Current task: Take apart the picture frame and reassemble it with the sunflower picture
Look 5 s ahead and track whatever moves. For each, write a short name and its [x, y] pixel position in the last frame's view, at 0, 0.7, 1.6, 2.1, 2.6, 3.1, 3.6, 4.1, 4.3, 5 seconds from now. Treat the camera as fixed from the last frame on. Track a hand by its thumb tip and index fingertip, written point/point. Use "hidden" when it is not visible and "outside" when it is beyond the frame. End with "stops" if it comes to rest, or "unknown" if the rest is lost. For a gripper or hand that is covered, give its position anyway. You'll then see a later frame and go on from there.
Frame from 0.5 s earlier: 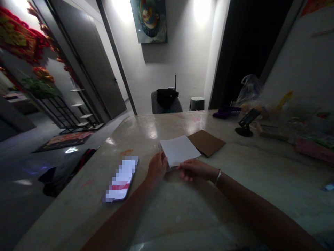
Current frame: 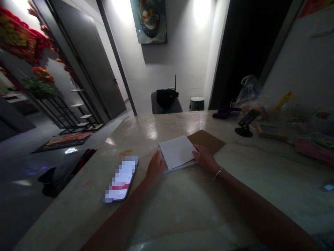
white picture frame: [178, 158] [178, 158] [182, 164] [182, 164] [182, 165] [179, 164] [176, 160] stops
sunflower picture sheet: [178, 152] [175, 152] [182, 160] [181, 161] [182, 164] [179, 164] [176, 161] stops
brown backing board with stand: [207, 142] [207, 142] [207, 142] [207, 142] [207, 142] [207, 142] [208, 144] [203, 144] [199, 139] [183, 137]
right hand: [193, 152]/[192, 147] [191, 155]/[188, 150] [192, 152]/[189, 146] [191, 153]/[189, 145] [191, 152]/[187, 147] [192, 151]/[190, 149] [209, 143]/[213, 140] [216, 142]/[222, 137] [214, 140]/[218, 137] [197, 146]/[195, 144]

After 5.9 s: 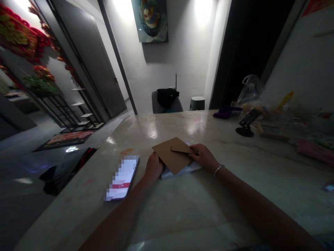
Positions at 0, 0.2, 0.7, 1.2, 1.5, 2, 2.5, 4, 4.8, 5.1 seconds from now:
brown backing board with stand: [175, 154] [175, 155] [176, 153] [180, 146] [182, 150] [179, 156] [179, 157] [179, 158] [183, 161] [183, 165]
left hand: [161, 158]/[165, 153] [160, 158]/[163, 153] [158, 150]/[160, 154] [156, 149]/[158, 149] [156, 154]/[157, 150] [161, 156]/[164, 150] [161, 159]/[163, 153] [168, 175]/[164, 155] [163, 166]/[169, 161] [166, 160]/[169, 153]
right hand: [190, 155]/[189, 147] [190, 151]/[191, 148] [194, 145]/[194, 143] [194, 146]/[190, 146] [195, 147]/[193, 140] [191, 151]/[190, 141] [193, 150]/[189, 144] [196, 170]/[189, 153] [196, 155]/[190, 146] [196, 157]/[188, 149]

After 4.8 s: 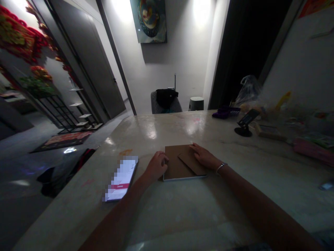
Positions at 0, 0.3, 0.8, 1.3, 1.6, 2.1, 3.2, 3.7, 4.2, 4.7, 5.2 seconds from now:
white picture frame: [182, 162] [183, 165] [181, 169] [180, 169] [180, 168] [181, 168] [181, 168] [182, 167] [184, 153] [183, 156] [181, 159]
sunflower picture sheet: hidden hidden hidden hidden hidden hidden hidden hidden [182, 151] [182, 154] [180, 157]
brown backing board with stand: [182, 161] [183, 165] [181, 168] [180, 168] [180, 168] [181, 167] [181, 167] [181, 166] hidden hidden hidden
left hand: [163, 166]/[169, 162] [165, 160]/[168, 153] [166, 159]/[167, 154] [166, 161]/[167, 154] [165, 161]/[164, 154] [164, 159]/[162, 153] [163, 158]/[161, 145] [163, 156]/[162, 162] [162, 155]/[163, 152] [163, 154]/[163, 152] [164, 152]/[167, 160]
right hand: [196, 155]/[190, 146] [196, 157]/[188, 150] [191, 158]/[186, 152] [191, 157]/[186, 152] [192, 158]/[188, 150] [193, 155]/[191, 148] [193, 152]/[189, 142] [186, 170]/[179, 158] [187, 152]/[184, 147] [194, 181]/[191, 185] [193, 146]/[194, 160]

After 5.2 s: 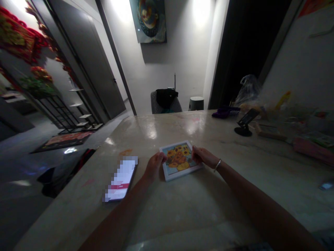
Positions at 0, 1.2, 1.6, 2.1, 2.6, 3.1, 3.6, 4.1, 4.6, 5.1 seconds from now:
white picture frame: [180, 159] [181, 160] [180, 159] [184, 149] [162, 159] [173, 163] [179, 168] stops
sunflower picture sheet: [178, 158] [180, 158] [180, 157] [182, 147] hidden hidden hidden hidden hidden hidden
brown backing board with stand: hidden hidden hidden hidden [162, 158] [173, 162] [178, 168] stops
left hand: [163, 153]/[166, 160] [157, 150]/[161, 164] [165, 158]/[163, 154] [175, 168]/[174, 158] [159, 151]/[162, 156] [158, 152]/[163, 152] [162, 152]/[165, 150] [163, 150]/[168, 149] [163, 153]/[164, 150] [163, 153]/[165, 149]
right hand: [192, 146]/[193, 160] [201, 140]/[197, 151] [193, 149]/[193, 152] [202, 138]/[190, 137] [185, 155]/[179, 157] [183, 161]/[179, 156] [181, 170]/[175, 161] [182, 168]/[176, 161] stops

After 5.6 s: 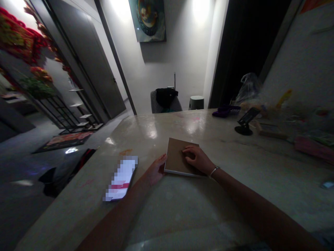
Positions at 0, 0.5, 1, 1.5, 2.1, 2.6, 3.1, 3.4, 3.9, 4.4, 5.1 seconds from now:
white picture frame: [184, 158] [186, 156] [183, 160] [180, 168] [179, 169] [179, 167] [177, 164] [173, 162] [177, 164] stops
brown backing board with stand: [184, 156] [186, 155] [182, 159] [180, 167] [178, 163] [177, 160] [205, 141] [201, 141] stops
left hand: [170, 157]/[174, 153] [171, 159]/[175, 153] [168, 156]/[168, 148] [161, 153]/[161, 148] [159, 153]/[160, 150] [161, 154]/[160, 148] [157, 153]/[154, 147] [156, 155]/[154, 147] [159, 156]/[158, 148] [166, 162]/[162, 156] [167, 163]/[162, 154]
right hand: [187, 158]/[183, 153] [189, 156]/[184, 151] [187, 160]/[181, 156] [184, 166]/[178, 164] [185, 164]/[180, 161] [185, 161]/[181, 156] [209, 141]/[207, 140] [221, 139]/[221, 136] [194, 148]/[191, 147] [189, 157]/[186, 153] [185, 160]/[184, 151]

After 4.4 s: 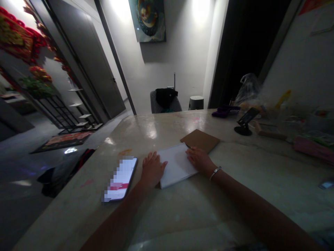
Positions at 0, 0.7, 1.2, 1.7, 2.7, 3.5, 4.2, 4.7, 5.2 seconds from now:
sunflower picture sheet: [176, 164] [175, 162] [175, 162] [173, 161] [174, 149] [175, 159] stops
left hand: [165, 162]/[161, 156] [167, 163]/[162, 154] [167, 163]/[162, 154] [167, 163]/[162, 154] [163, 154]/[164, 146] [161, 156]/[161, 152] [162, 159]/[162, 157] stops
right hand: [188, 157]/[185, 153] [184, 161]/[183, 151] [182, 164]/[182, 154] [178, 170]/[178, 156] [183, 154]/[178, 147] [187, 153]/[187, 142] [193, 157]/[185, 150] [191, 157]/[185, 153] [191, 158]/[186, 153]

